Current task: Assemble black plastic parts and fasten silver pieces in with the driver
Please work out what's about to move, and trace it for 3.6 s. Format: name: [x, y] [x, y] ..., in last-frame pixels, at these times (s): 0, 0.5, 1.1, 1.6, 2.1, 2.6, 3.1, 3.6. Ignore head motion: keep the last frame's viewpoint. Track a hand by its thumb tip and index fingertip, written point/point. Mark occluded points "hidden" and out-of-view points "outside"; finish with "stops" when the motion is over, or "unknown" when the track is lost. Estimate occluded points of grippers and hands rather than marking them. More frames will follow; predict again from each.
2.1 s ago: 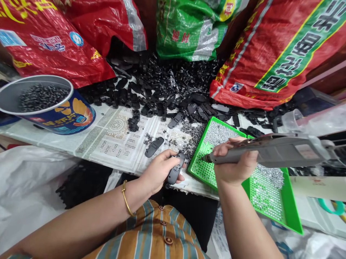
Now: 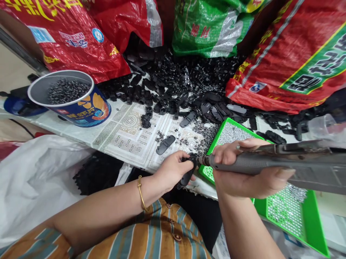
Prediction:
grey electric screwdriver: [284, 164] [275, 168] [280, 140] [303, 150] [324, 177] [310, 175] [319, 188] [305, 182]
black plastic assembly with oval cover: [189, 170] [188, 171] [204, 161] [214, 159] [192, 154] [194, 158] [191, 160] [190, 162]
left hand: [195, 164]/[192, 160] [195, 165]/[192, 161] [212, 156]/[207, 140] [205, 170]/[203, 170] [185, 161]/[182, 165] [185, 163]/[184, 165] [187, 167]/[186, 170] [187, 167]/[185, 171]
right hand: [291, 165]/[246, 149] [280, 170]/[239, 160] [222, 146]/[224, 149] [239, 145]/[247, 143] [293, 170]/[260, 154] [280, 169]/[252, 154] unknown

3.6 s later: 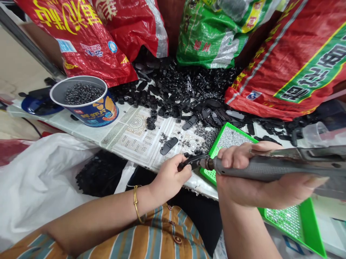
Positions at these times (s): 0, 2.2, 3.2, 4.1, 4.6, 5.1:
grey electric screwdriver: hidden [338, 211] hidden hidden hidden [269, 151]
black plastic assembly with oval cover: [192, 161] [197, 155] [201, 167] [147, 151] [142, 141] [157, 149]
left hand: [190, 166]/[188, 170] [192, 167]/[192, 160] [197, 173]/[197, 165] [148, 148]/[151, 148] [141, 136]/[146, 135] [160, 147]/[163, 143]
right hand: [332, 174]/[261, 150] outside unknown

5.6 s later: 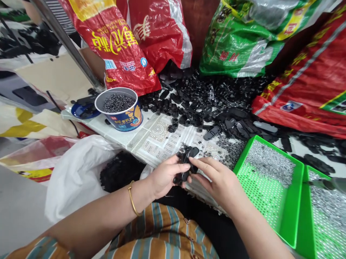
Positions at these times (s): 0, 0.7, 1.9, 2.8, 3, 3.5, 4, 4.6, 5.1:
grey electric screwdriver: [338, 185] [338, 185] [338, 185] [338, 185] [338, 185] [338, 185] outside hidden hidden
black plastic assembly with oval cover: [184, 165] [188, 166] [188, 169] [193, 167] [195, 168] [202, 172] [216, 184] [244, 200] [247, 201]
left hand: [190, 165]/[191, 162] [190, 162]/[192, 164] [196, 165]/[197, 165] [195, 164]/[197, 166] [197, 164]/[199, 167] [208, 169]/[206, 170] [223, 181]/[220, 180] [253, 196]/[248, 199] [256, 198]/[251, 199]
right hand: [194, 174]/[189, 157] [192, 174]/[195, 161] [201, 173]/[197, 158] [193, 173]/[204, 176] [196, 173]/[206, 175] [246, 184]/[255, 174] outside outside unknown

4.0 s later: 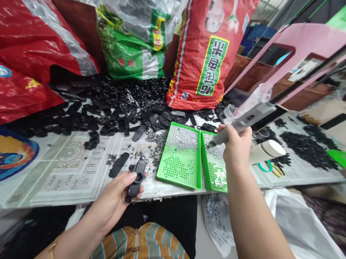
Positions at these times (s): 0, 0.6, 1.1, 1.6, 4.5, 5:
grey electric screwdriver: [249, 121] [270, 158] [286, 160] [235, 165] [223, 129] [223, 129]
black plastic assembly with oval cover: [136, 179] [161, 178] [162, 178] [160, 177] hidden hidden
left hand: [139, 174]/[143, 172] [163, 172]/[166, 175] [164, 172]/[166, 174] [163, 172]/[161, 178] [112, 123]/[112, 119] [104, 126]/[108, 124]
right hand: [227, 125]/[234, 122] [264, 157]/[246, 149] [278, 160]/[253, 149] [272, 170]/[213, 149] unknown

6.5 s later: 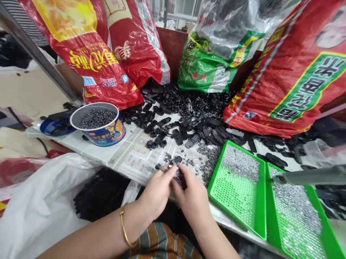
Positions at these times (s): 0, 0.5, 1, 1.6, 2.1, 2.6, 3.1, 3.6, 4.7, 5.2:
black plastic frame with wheels: [174, 171] [167, 164] [171, 165] [178, 168] [170, 169] [168, 166] [172, 170] [176, 173] [177, 185] [177, 186]
left hand: [177, 167]/[178, 168] [177, 163]/[176, 165] [179, 162]/[178, 158] [190, 173]/[185, 168] [177, 166]/[178, 165] [174, 174]/[171, 166] [179, 174]/[175, 167] [178, 175]/[175, 167] [178, 174]/[181, 171] [179, 176]/[180, 176]
right hand: [176, 182]/[177, 167] [203, 158]/[201, 159] [206, 159]/[204, 158] [190, 178]/[188, 173] [197, 181]/[195, 180] [184, 177]/[185, 181] [179, 179]/[182, 185] [186, 172]/[186, 175] [181, 171]/[186, 177] [180, 172]/[184, 177]

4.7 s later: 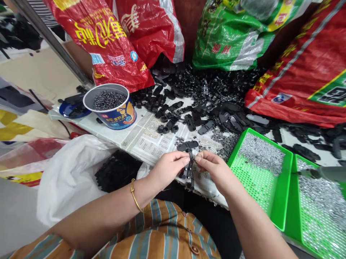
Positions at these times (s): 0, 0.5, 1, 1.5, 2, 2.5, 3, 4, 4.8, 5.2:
black plastic frame with wheels: [190, 170] [189, 171] [189, 164] [182, 156] [183, 150] [184, 151] [184, 151] [204, 164] [212, 172] [205, 174]
oblong black plastic shell: hidden hidden hidden hidden hidden hidden hidden hidden [188, 120] [192, 150]
left hand: [191, 159]/[194, 157] [192, 162]/[193, 161] [189, 154]/[188, 151] [184, 156]/[184, 155] [186, 156]/[186, 151] [190, 160]/[190, 152] [189, 160]/[187, 155] [176, 125]/[176, 127] [188, 127]/[188, 120] [201, 162]/[198, 153]
right hand: [194, 157]/[199, 163] [194, 158]/[198, 163] [190, 161]/[193, 171] [203, 140]/[203, 141] [190, 157]/[189, 159] [189, 156]/[192, 159] [189, 158]/[191, 160] [202, 154]/[203, 154] [209, 160]/[203, 159] [202, 162]/[198, 165]

